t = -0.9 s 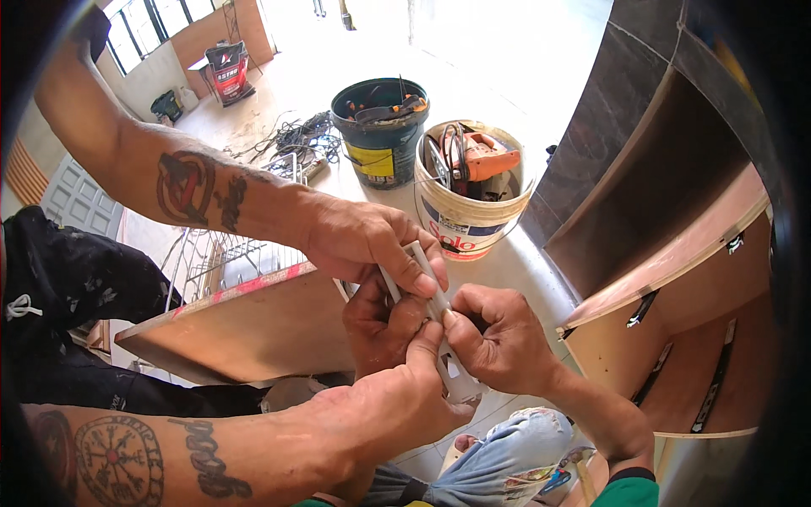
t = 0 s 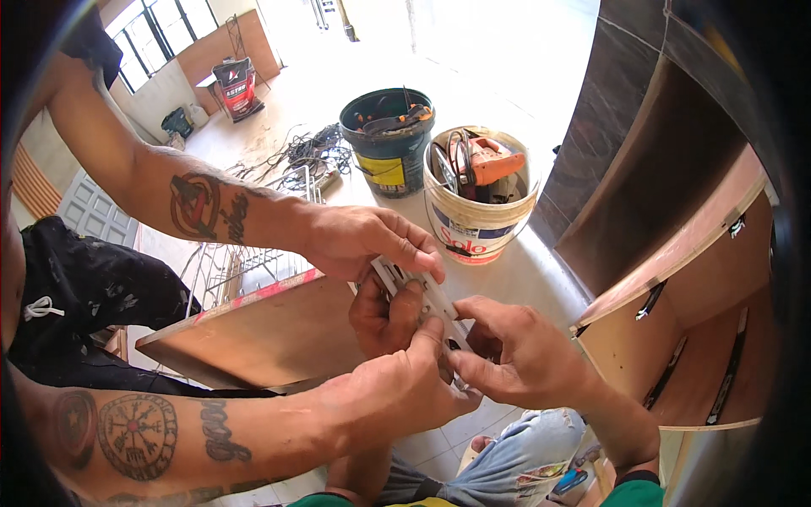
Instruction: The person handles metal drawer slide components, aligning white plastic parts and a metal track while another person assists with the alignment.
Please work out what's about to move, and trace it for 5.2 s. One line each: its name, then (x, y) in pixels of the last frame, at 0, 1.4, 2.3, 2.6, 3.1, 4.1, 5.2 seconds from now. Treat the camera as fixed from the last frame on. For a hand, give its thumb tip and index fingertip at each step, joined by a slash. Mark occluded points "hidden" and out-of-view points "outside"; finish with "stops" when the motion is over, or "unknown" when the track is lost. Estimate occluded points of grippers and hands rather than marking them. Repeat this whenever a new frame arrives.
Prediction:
white plastic and metal drawer slide bracket: (428, 311) (447, 303) (471, 301) (486, 284) (482, 281) (498, 283) (489, 281)
left hand: (410, 282)/(415, 266) (367, 273)/(440, 242) (414, 278)/(463, 258) (487, 311)/(490, 276) (479, 295)/(484, 277) (491, 303)/(504, 297) (490, 305)/(490, 299)
right hand: (454, 358)/(460, 338) (468, 336)/(468, 347) (482, 330)/(486, 347) (496, 317)/(492, 329) (518, 311)/(526, 311) (501, 312)/(503, 279) (493, 295)/(497, 291)

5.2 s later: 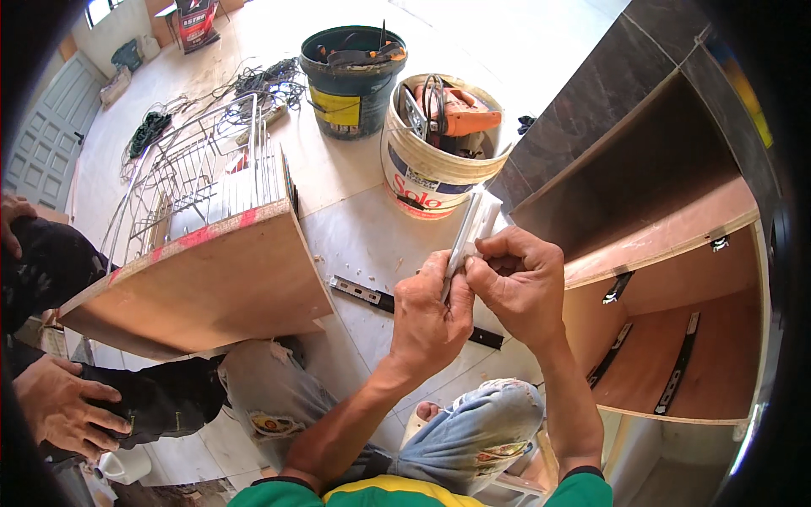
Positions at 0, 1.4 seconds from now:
left hand: (466, 271)/(464, 264) (474, 283)/(488, 269)
right hand: (473, 261)/(476, 257) (491, 262)/(486, 255)

